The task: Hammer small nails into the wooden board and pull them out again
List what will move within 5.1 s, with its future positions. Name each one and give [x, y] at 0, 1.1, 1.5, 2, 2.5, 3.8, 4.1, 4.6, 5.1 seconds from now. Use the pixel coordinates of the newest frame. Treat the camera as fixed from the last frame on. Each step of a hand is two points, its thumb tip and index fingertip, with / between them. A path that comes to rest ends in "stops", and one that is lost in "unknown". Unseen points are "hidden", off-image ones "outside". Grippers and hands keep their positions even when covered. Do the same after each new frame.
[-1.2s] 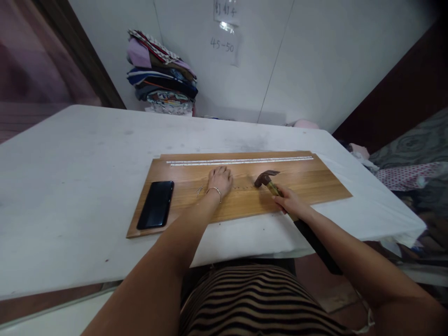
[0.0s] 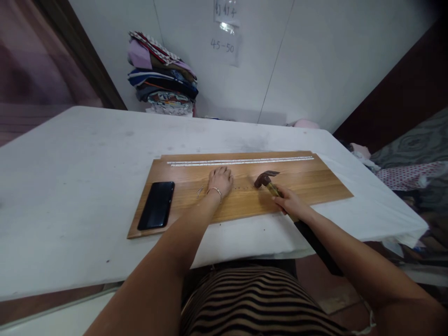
claw hammer with yellow and black handle: [267, 180] [267, 179] [266, 179] [270, 168] [253, 154] [255, 176] stops
left hand: [231, 176]/[232, 176] [230, 175]/[232, 176] [231, 175]/[232, 177] [237, 172]/[240, 176] [253, 159]/[254, 169] [251, 184]/[250, 187] stops
right hand: [271, 198]/[267, 190] [271, 198]/[267, 189] [271, 199]/[267, 190] [269, 188]/[270, 183] [247, 193]/[240, 179] [287, 178]/[289, 177] stops

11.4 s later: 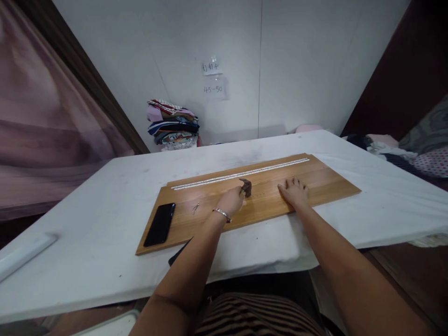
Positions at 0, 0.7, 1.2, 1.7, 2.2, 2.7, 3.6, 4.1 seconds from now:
claw hammer with yellow and black handle: [246, 186] [245, 184] [246, 184] [247, 185] [247, 186] [246, 185] [246, 185] [242, 171]
left hand: [243, 192]/[245, 195] [243, 192]/[243, 193] [243, 191]/[243, 192] [243, 192]/[245, 194] [243, 193]/[245, 196] [243, 193]/[244, 196] [243, 193]/[245, 195] [244, 173]/[246, 179]
right hand: [280, 184]/[286, 183] [280, 184]/[286, 183] [281, 184]/[286, 183] [280, 184]/[286, 184] [280, 184]/[286, 183] [281, 184]/[286, 183] [280, 184]/[286, 183] [283, 178]/[281, 175]

